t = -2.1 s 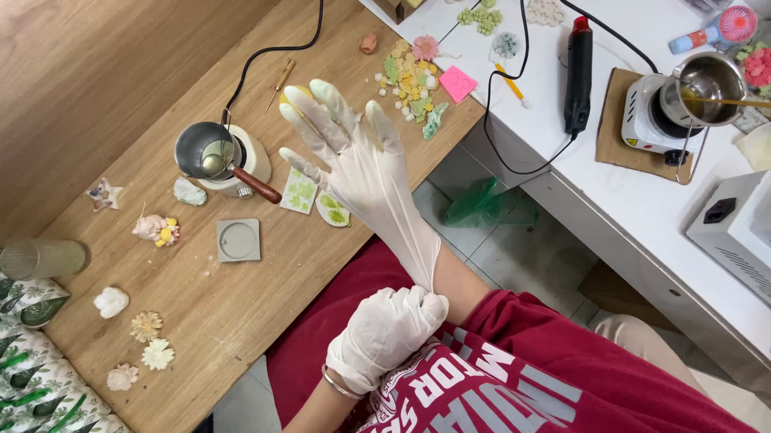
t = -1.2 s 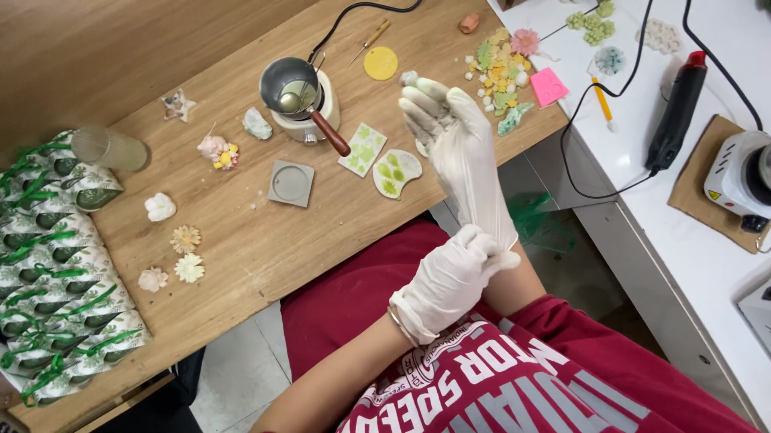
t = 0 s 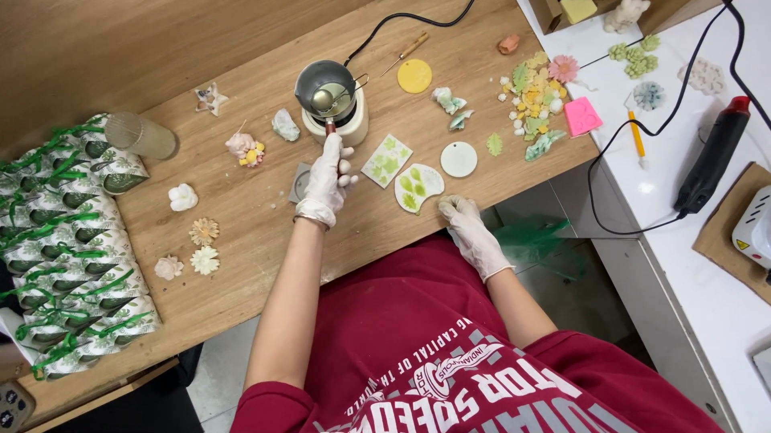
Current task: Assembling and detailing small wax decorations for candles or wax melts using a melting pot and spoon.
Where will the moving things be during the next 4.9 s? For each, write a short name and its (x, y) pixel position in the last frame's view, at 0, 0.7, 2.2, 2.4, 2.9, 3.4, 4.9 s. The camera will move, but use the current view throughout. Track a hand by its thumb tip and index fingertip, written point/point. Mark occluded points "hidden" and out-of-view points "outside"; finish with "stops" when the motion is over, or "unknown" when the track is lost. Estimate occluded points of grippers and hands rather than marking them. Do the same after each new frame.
round white wax disc: (459, 159) (459, 159) (368, 207) (357, 202) (351, 198) stops
left hand: (330, 135)/(347, 153) (346, 246)/(350, 261) (342, 231)/(344, 253) (339, 231)/(341, 253) (333, 231)/(334, 253) (327, 231)/(328, 253) (325, 222)/(331, 248)
right hand: (440, 206)/(438, 208) (461, 197)/(455, 203) (372, 226)/(358, 182) (364, 225)/(350, 185) (555, 117)/(558, 95) (518, 130)/(526, 110) (345, 202)/(344, 185)

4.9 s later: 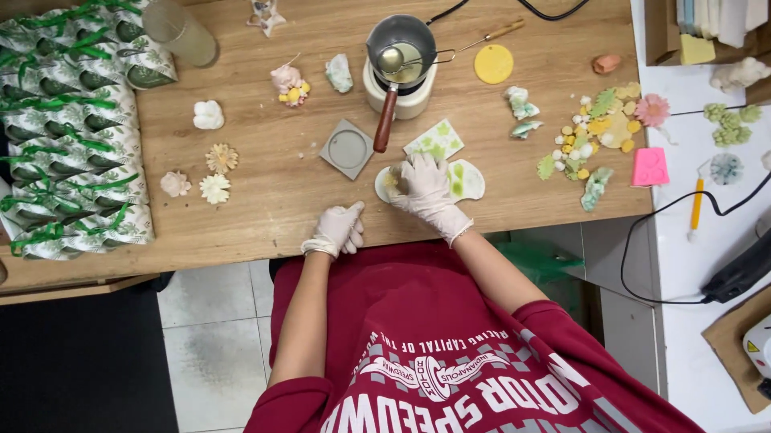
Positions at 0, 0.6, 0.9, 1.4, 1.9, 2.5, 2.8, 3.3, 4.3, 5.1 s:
light green wax leaf: (604, 101) (604, 101) (604, 101) (604, 101) (604, 101) (604, 101) (579, 107) (520, 120) hidden hidden
left hand: (360, 202)/(358, 230) (361, 203)/(359, 229) (360, 202)/(357, 229) (363, 200)/(360, 226) (361, 199)/(359, 225) (363, 194)/(359, 222) (363, 196)/(359, 223) (364, 199)/(365, 218) (395, 199)/(402, 202) (387, 199)/(392, 191)
right hand: (390, 189)/(395, 171) (452, 172)/(461, 161) (515, 183)/(519, 174) (505, 201)/(521, 182) (559, 175)/(559, 170) (605, 88)/(628, 84) (603, 89)/(614, 83) (541, 123)/(537, 120) (411, 205)/(397, 205) (448, 7)/(441, 18)

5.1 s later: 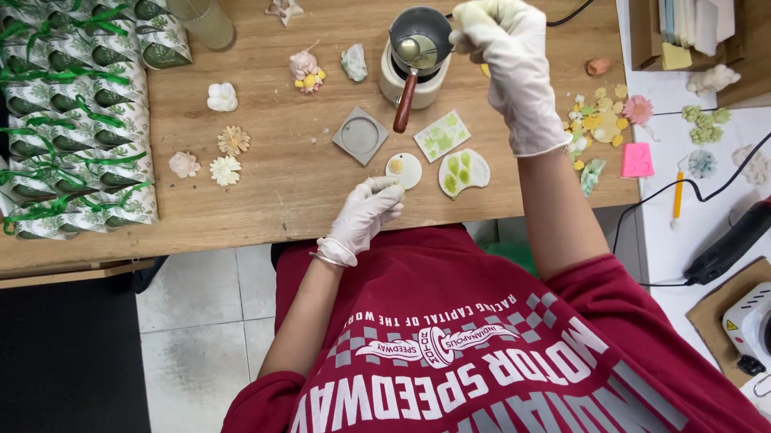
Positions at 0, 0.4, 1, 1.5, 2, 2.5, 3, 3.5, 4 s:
light green wax leaf: hidden (369, 191) (387, 150) stops
left hand: (396, 190)/(398, 184) (371, 192)/(372, 179) (388, 142)/(381, 138) (392, 148)/(382, 143) (390, 153)/(381, 143) (389, 153)/(380, 144) (388, 157)/(378, 148) (387, 155)/(378, 147) (382, 155)/(374, 144)
right hand: (468, 9)/(459, 20) (494, 116)/(496, 126) (510, 182)/(519, 169) (506, 189)/(514, 176) (504, 189)/(512, 178) (493, 102)/(494, 99) (421, 31)/(428, 21) (429, 33)/(429, 29) (436, 36)/(434, 30)

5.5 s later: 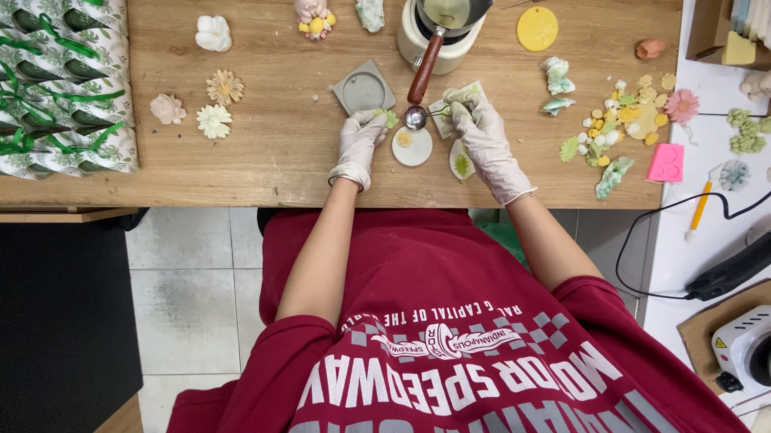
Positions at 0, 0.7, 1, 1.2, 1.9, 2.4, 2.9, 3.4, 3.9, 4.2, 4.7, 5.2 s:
small metal spoon: (423, 115) (422, 116) (420, 116) (431, 110) (452, 120) (444, 121) (423, 120) (425, 119) (445, 120) (446, 123) (447, 125) (472, 91)
light green wax leaf: (388, 118) (389, 119) (388, 120) (397, 120) (406, 123) (405, 122) (394, 109) (396, 112) (408, 124) stops
left hand: (384, 115)/(380, 111) (386, 117)/(383, 112) (385, 117)/(383, 113) (393, 116)/(389, 112) (405, 117)/(404, 108) (403, 118)/(401, 109) (389, 105)/(387, 100) (391, 107)/(389, 103) (406, 119)/(404, 112) (405, 121)/(403, 114) stops
right hand: (455, 106)/(446, 100) (450, 108)/(440, 100) (448, 111)/(439, 101) (469, 103)/(463, 99) (502, 117)/(492, 112) (490, 116)/(484, 111) (456, 119)/(448, 112) (457, 120)/(453, 112) (488, 120)/(482, 114) (489, 125)/(483, 117) (490, 127)/(483, 119) (532, 99)/(524, 89)

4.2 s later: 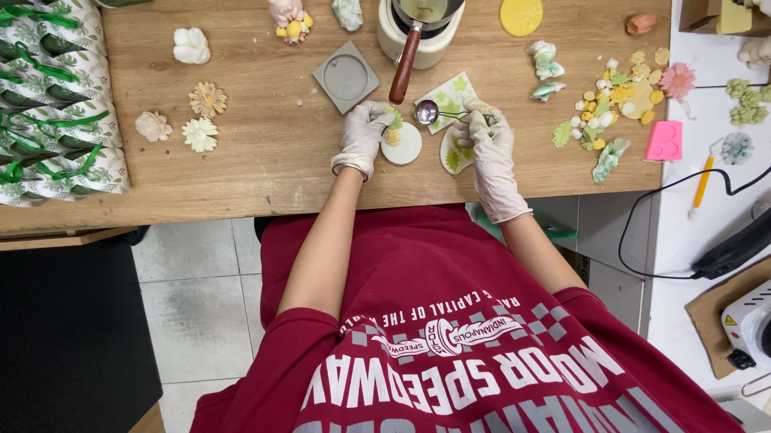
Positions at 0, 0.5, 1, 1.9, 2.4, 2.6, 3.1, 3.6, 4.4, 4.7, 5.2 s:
small metal spoon: (434, 113) (435, 115) (457, 78) (428, 10) (420, 3) stops
right hand: (476, 113)/(469, 105) (477, 115)/(470, 107) (517, 83)/(508, 73) outside (404, 108)/(409, 109) (390, 115)/(401, 102) (394, 122)/(404, 108) stops

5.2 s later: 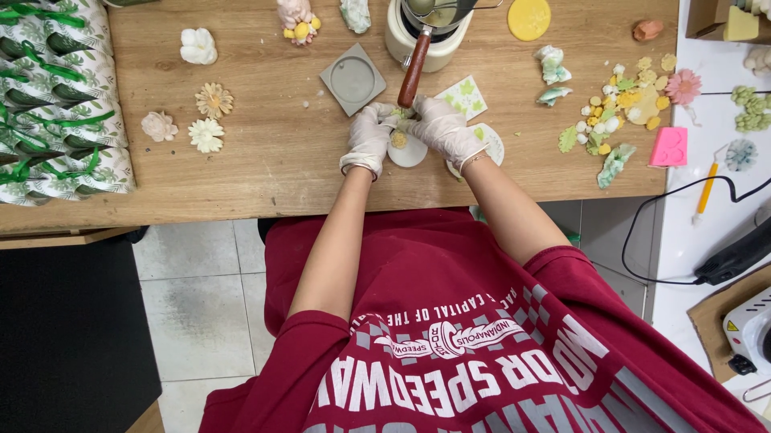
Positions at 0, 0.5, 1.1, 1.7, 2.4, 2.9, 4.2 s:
left hand: (394, 117)/(390, 110) (385, 100)/(390, 108) stops

